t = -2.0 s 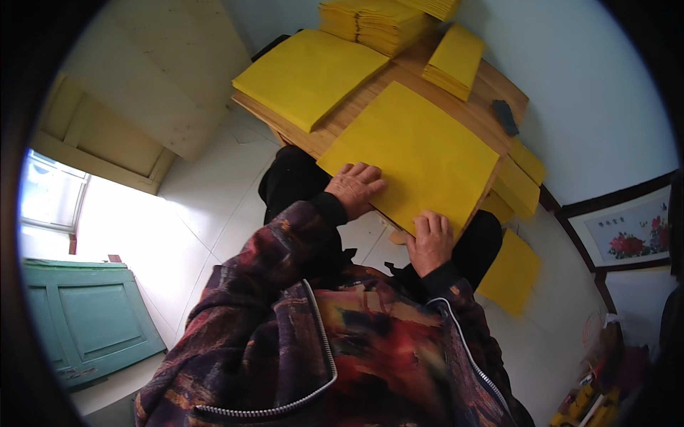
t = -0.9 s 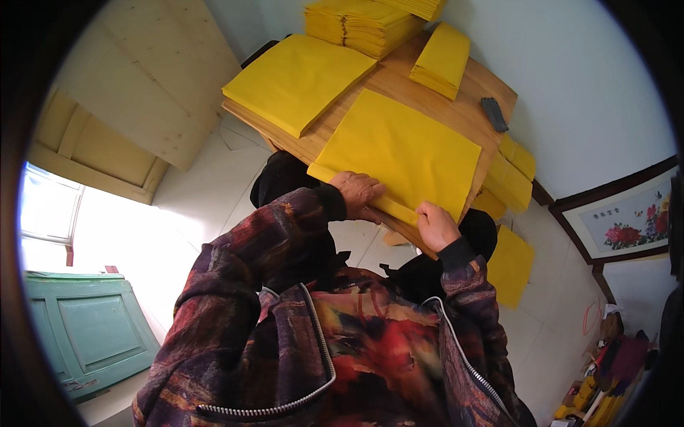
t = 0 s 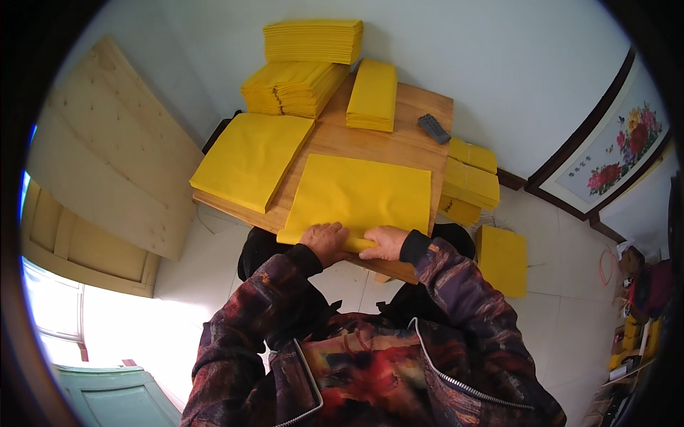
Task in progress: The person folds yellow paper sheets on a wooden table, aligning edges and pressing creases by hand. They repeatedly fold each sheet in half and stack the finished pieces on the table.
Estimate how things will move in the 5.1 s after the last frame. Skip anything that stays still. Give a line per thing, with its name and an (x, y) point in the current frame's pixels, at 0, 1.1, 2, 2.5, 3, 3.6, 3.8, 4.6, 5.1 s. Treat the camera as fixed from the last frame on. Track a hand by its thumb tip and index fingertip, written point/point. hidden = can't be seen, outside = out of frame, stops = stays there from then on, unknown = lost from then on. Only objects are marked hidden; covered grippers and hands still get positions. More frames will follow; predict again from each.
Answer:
thin stack of yellow paper sheets: (360, 202) (365, 208) (359, 217) (362, 217) (355, 218) (357, 237) (356, 232) (346, 262) (337, 275)
left hand: (349, 254)/(342, 237) (346, 257)/(347, 237) (340, 253)/(342, 236) (342, 251)/(337, 236) (338, 256)/(335, 239) (338, 258)/(337, 242) (339, 271)/(340, 254) (325, 277)/(329, 262) (318, 293)/(320, 275)
right hand: (361, 257)/(370, 248) (367, 262)/(366, 247) (375, 257)/(377, 244) (378, 254)/(378, 240) (379, 248)/(378, 238) (383, 255)/(378, 248) (383, 236)/(380, 233) (379, 277)/(378, 259) (371, 284)/(370, 262)

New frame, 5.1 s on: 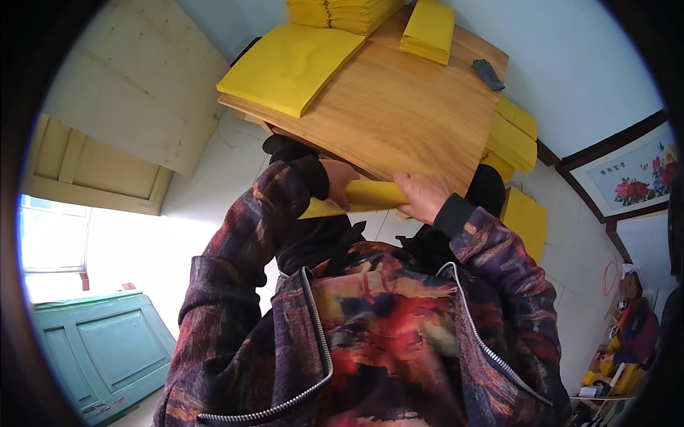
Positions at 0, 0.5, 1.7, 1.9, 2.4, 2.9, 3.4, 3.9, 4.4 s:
thin stack of yellow paper sheets: (368, 195) (357, 196) (344, 195) (348, 195) (372, 174) (353, 169) (367, 198) stops
left hand: (345, 210)/(350, 192) (332, 212)/(337, 195) (317, 203)/(319, 188) (306, 202)/(305, 188) (318, 198)/(313, 196) (372, 207)/(394, 175) (347, 198)/(351, 188) (348, 201)/(351, 191) (346, 207)/(349, 193)
right hand: (402, 212)/(405, 188) (392, 219)/(397, 196) (390, 215)/(394, 197) (405, 216)/(409, 196) (423, 212)/(434, 194) (409, 206)/(416, 187) (408, 215)/(410, 197) stops

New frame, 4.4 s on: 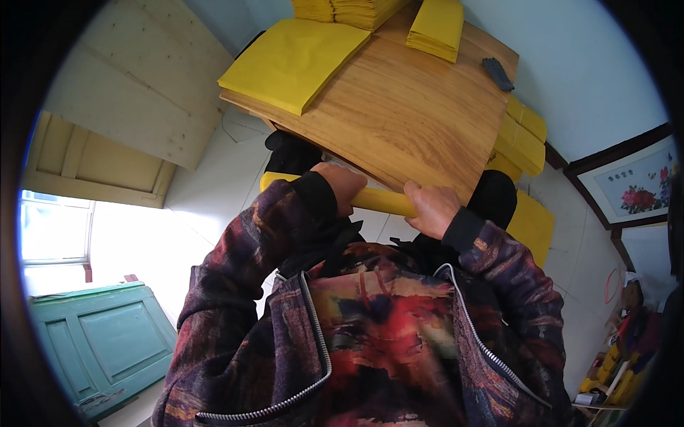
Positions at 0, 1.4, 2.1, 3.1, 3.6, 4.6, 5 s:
left hand: (346, 208)/(350, 193) (342, 202)/(347, 188) (342, 205)/(346, 189) (351, 181)/(353, 177) (352, 179)/(355, 173) (339, 210)/(343, 197) (333, 210)/(340, 199)
right hand: (410, 217)/(417, 201) (415, 232)/(419, 210) (418, 223)/(422, 201) (403, 244)/(409, 227) (407, 208)/(403, 220) (414, 233)/(417, 205) (416, 236)/(414, 211)

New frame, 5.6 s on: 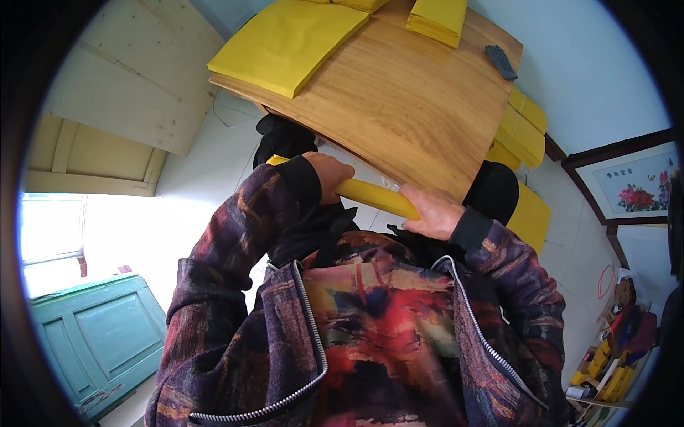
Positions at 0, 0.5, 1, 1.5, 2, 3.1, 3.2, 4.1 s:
thin stack of yellow paper sheets: (358, 191) (359, 196) (362, 188) (392, 159) (406, 131) (404, 116) (400, 117) (406, 110)
left hand: (335, 199)/(338, 183) (340, 211)/(342, 191) (346, 201)/(346, 180) (368, 166)/(372, 148) (384, 138)/(398, 111) (377, 194)/(396, 160) (377, 195)/(396, 160) (376, 188)/(392, 159)
right hand: (405, 222)/(407, 199) (397, 216)/(400, 198) (406, 198)/(411, 197) (434, 166)/(435, 166) (443, 139)/(444, 137) (465, 79)/(464, 76) (465, 81)/(466, 77) (463, 82)/(480, 75)

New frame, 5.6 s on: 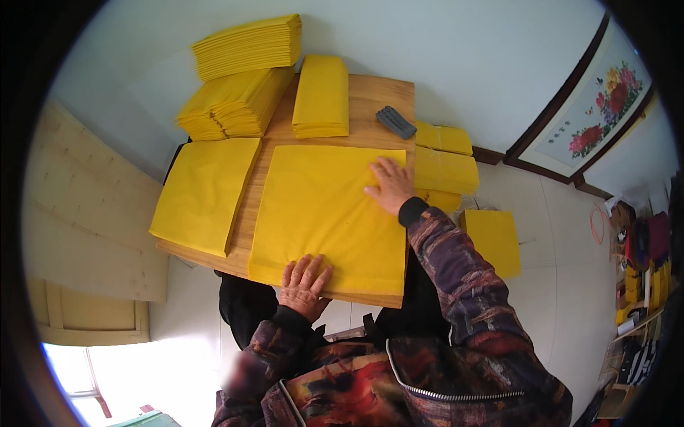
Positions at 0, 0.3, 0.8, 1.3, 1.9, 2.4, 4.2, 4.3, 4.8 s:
left hand: (328, 298)/(331, 267) (331, 297)/(333, 267) (330, 303)/(332, 265) (328, 189)/(321, 164) (319, 246)/(320, 213) (294, 293)/(288, 249) (258, 274)/(246, 257) (262, 272)/(249, 253) (264, 272)/(258, 253)
right hand: (367, 189)/(374, 165) (372, 179)/(381, 157) (349, 246)/(350, 213) (347, 253)/(349, 220) (347, 249)/(348, 217) (349, 236)/(350, 205) (401, 252)/(398, 240) stops

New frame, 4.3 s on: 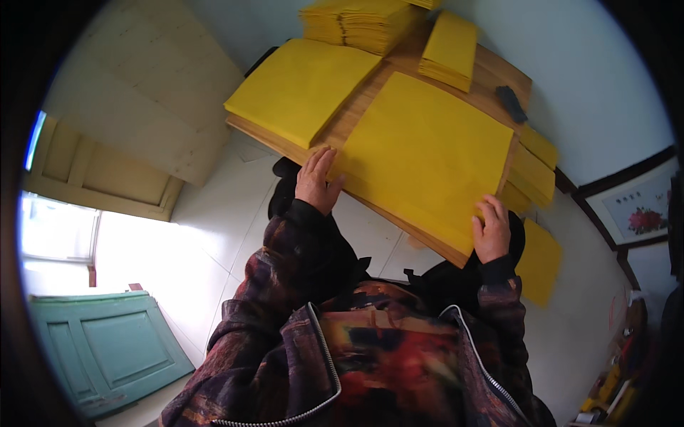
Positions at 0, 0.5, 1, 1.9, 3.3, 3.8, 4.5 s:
left hand: (337, 180)/(331, 156) (336, 182)/(340, 160) (336, 181)/(339, 160) (337, 186)/(336, 164) (357, 188)/(361, 164) (358, 189)/(361, 164) (331, 189)/(350, 171)
right hand: (477, 219)/(479, 206) (477, 215)/(480, 204) (477, 216)/(479, 204) (479, 226)/(477, 211) (476, 188)/(479, 175) (477, 208)/(486, 194) (446, 271)/(465, 230)

